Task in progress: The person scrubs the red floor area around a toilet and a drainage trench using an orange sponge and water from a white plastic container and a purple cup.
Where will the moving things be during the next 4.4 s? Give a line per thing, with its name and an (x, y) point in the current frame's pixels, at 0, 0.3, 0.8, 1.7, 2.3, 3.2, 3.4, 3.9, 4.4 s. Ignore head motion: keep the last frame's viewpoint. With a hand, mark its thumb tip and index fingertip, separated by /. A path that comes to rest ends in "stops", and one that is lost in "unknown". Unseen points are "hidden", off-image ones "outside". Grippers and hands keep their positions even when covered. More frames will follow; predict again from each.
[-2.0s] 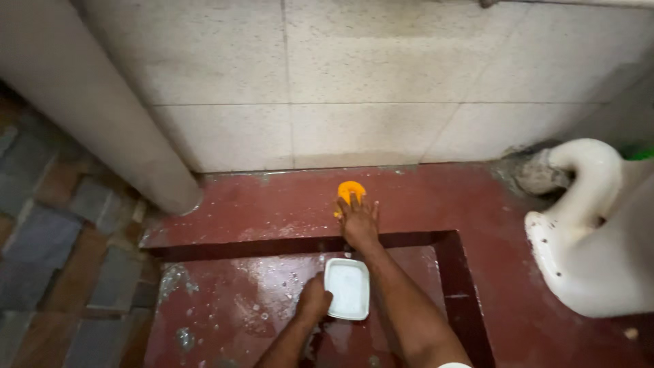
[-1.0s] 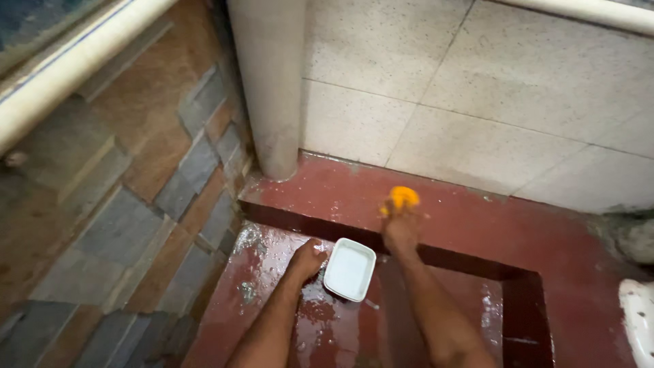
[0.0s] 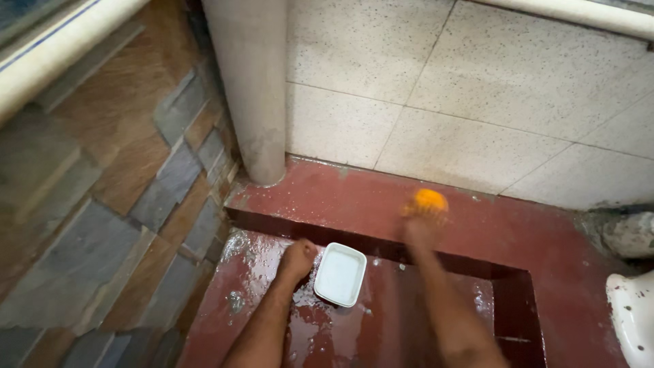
orange sponge: (428, 203) (338, 199) (486, 212) (500, 221) (548, 258) (532, 271) (530, 273) (570, 279) (568, 290)
white plastic container: (340, 275) (340, 275) (340, 275) (340, 275) (340, 275) (364, 288) (377, 291) (442, 297) (509, 314)
left hand: (315, 249)/(313, 251) (312, 220)/(308, 211) (338, 226)/(331, 209) (333, 221)/(329, 206) (339, 232)/(324, 211) (348, 285)/(344, 285) (360, 289)/(356, 287) (417, 288)/(416, 280) (483, 306)/(480, 297)
right hand: (405, 214)/(413, 196) (334, 226)/(329, 206) (459, 223)/(462, 207) (477, 237)/(479, 223) (525, 266)/(533, 254) (519, 289)/(520, 269) (523, 292)/(519, 270) (549, 276)/(557, 269) (479, 294)/(474, 292)

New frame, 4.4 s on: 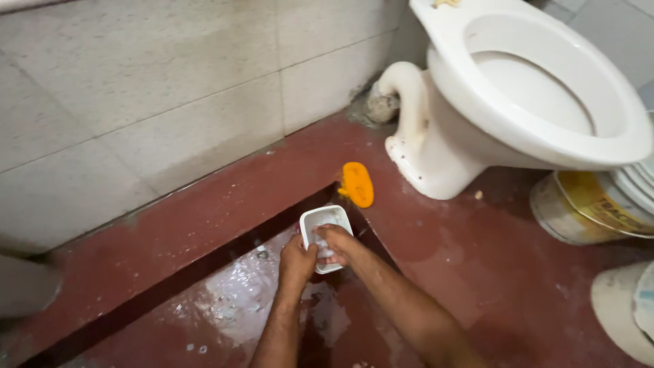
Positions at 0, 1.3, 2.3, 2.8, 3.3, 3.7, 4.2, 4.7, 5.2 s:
white plastic container: (327, 237) (354, 237) (398, 246) (431, 261) (441, 260) (463, 272) (481, 293) (463, 277) (337, 257)
left hand: (314, 243)/(310, 236) (338, 239)/(335, 229) (380, 247)/(376, 236) (415, 262)/(409, 259) (420, 260)/(416, 253) (440, 270)/(435, 263) (465, 291)/(458, 285) (440, 275)/(434, 268) (317, 255)/(311, 252)
right hand: (315, 231)/(313, 231) (410, 173)/(414, 163) (462, 208)/(467, 196) (414, 237)/(410, 240) (537, 246)/(538, 238) (497, 274)/(508, 253) (462, 269)/(461, 267) (537, 263)/(539, 248) (385, 204)/(390, 187)

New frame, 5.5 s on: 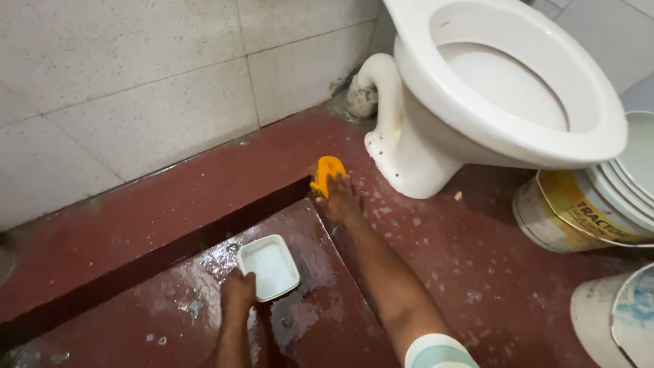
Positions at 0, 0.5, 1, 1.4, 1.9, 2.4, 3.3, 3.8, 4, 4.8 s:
orange sponge: (330, 176) (386, 212) (342, 181) (355, 178) (386, 199) (380, 187) (494, 197) (446, 220) (477, 210) (430, 231)
white plastic container: (269, 268) (241, 301) (221, 315) (229, 302) stops
left hand: (252, 273)/(246, 276) (227, 317)/(225, 323) (209, 333)/(200, 333) (225, 315)/(199, 314) (351, 233)/(344, 209) (361, 230)/(347, 194) (356, 232)/(344, 199) (358, 233)/(345, 198) (357, 227)/(345, 198) (378, 243)/(376, 229)
right hand: (317, 198)/(329, 174) (369, 225)/(387, 215) (332, 200)/(338, 180) (338, 196)/(351, 175) (373, 221)/(380, 199) (374, 207)/(374, 189) (480, 216)/(488, 205) (449, 239)/(448, 228) (468, 221)/(471, 214) (424, 248)/(421, 246)

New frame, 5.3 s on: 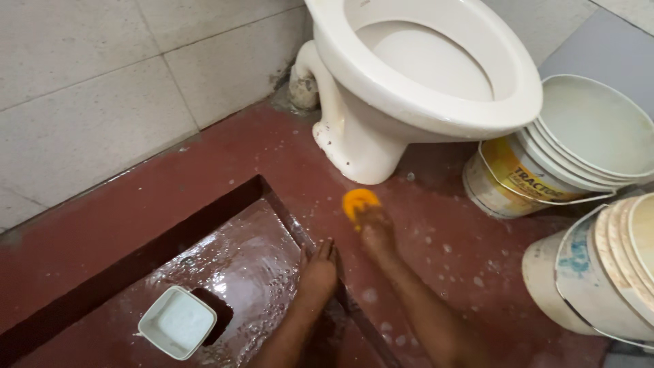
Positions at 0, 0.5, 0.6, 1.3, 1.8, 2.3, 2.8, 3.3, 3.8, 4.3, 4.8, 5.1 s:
orange sponge: (362, 206) (342, 261) (356, 279) (331, 258) (347, 205) (382, 243) (308, 170) (357, 222) (329, 211) (343, 205) (385, 227) (362, 243)
left hand: (330, 270)/(331, 245) (306, 258)/(305, 240) (304, 259)/(304, 236) (302, 257)/(293, 231) (316, 256)/(317, 233) (331, 256)/(317, 228) (330, 253)/(315, 227) (340, 266)/(316, 230) (333, 224)/(314, 202) (327, 228)/(313, 210) (363, 253)/(352, 233) (362, 250)/(348, 231)
right hand: (362, 221)/(358, 210) (358, 275)/(344, 263) (372, 289)/(357, 277) (342, 272)/(330, 265) (343, 227)/(342, 209) (386, 262)/(382, 244) (296, 192)/(301, 168) (361, 241)/(358, 226) (334, 223)/(332, 206) (334, 225)/(338, 203) (373, 247)/(382, 226) (366, 265)/(370, 244)

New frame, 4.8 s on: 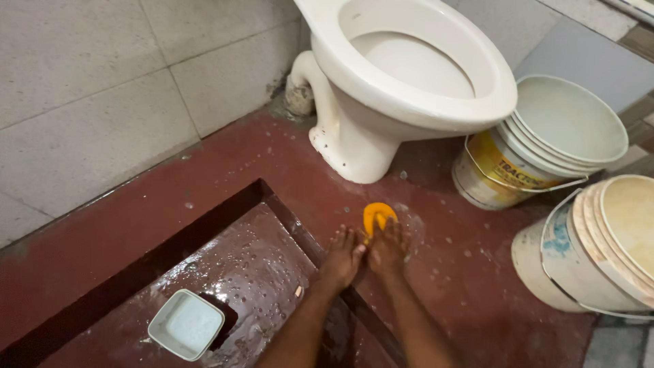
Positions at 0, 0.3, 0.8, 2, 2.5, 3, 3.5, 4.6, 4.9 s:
orange sponge: (380, 221) (360, 238) (391, 238) (368, 245) (415, 231) (424, 231) (348, 218) (408, 235) (479, 230)
left hand: (361, 246)/(349, 228) (361, 243)/(345, 227) (359, 251)/(353, 230) (358, 243)/(346, 230) (355, 242)/(345, 231) (354, 242)/(345, 237) (345, 236)/(330, 221) (348, 256)/(336, 226) (352, 258)/(339, 224)
right hand: (370, 241)/(377, 220) (364, 259)/(367, 238) (380, 256)/(385, 235) (363, 274)/(362, 256) (400, 246)/(408, 227) (417, 251)/(422, 238) (344, 239)/(343, 218) (406, 258)/(409, 239) (451, 238)/(467, 224)

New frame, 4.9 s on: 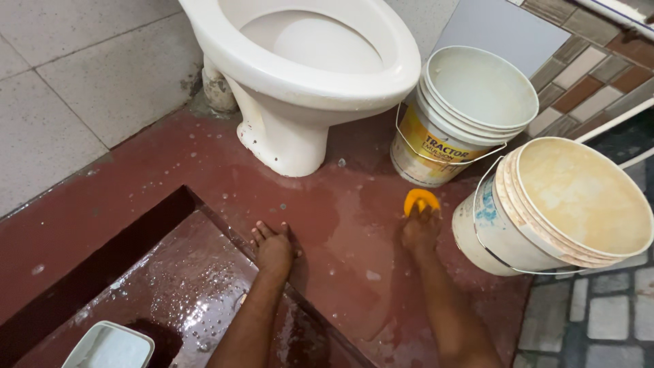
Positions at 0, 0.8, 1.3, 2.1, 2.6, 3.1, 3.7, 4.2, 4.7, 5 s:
orange sponge: (421, 205) (376, 170) (326, 198) (391, 218) (287, 227) (340, 284) (271, 233) (284, 228) (307, 254) (279, 234)
left hand: (300, 252)/(283, 220) (299, 254)/(282, 219) (299, 255)/(280, 221) (299, 252)/(281, 221) (277, 228)/(266, 217) (337, 301)/(331, 270) (294, 245)/(283, 225) (295, 245)/(289, 223) (322, 276)/(319, 253) (290, 254)/(285, 229)
right hand: (397, 217)/(410, 201) (365, 181)/(370, 165) (328, 212)/(327, 191) (372, 239)/(382, 215) (282, 264)/(280, 234) (338, 326)/(331, 297) (298, 242)/(291, 232) (299, 260)/(304, 230) (323, 239)/(325, 219) (298, 267)/(291, 244)

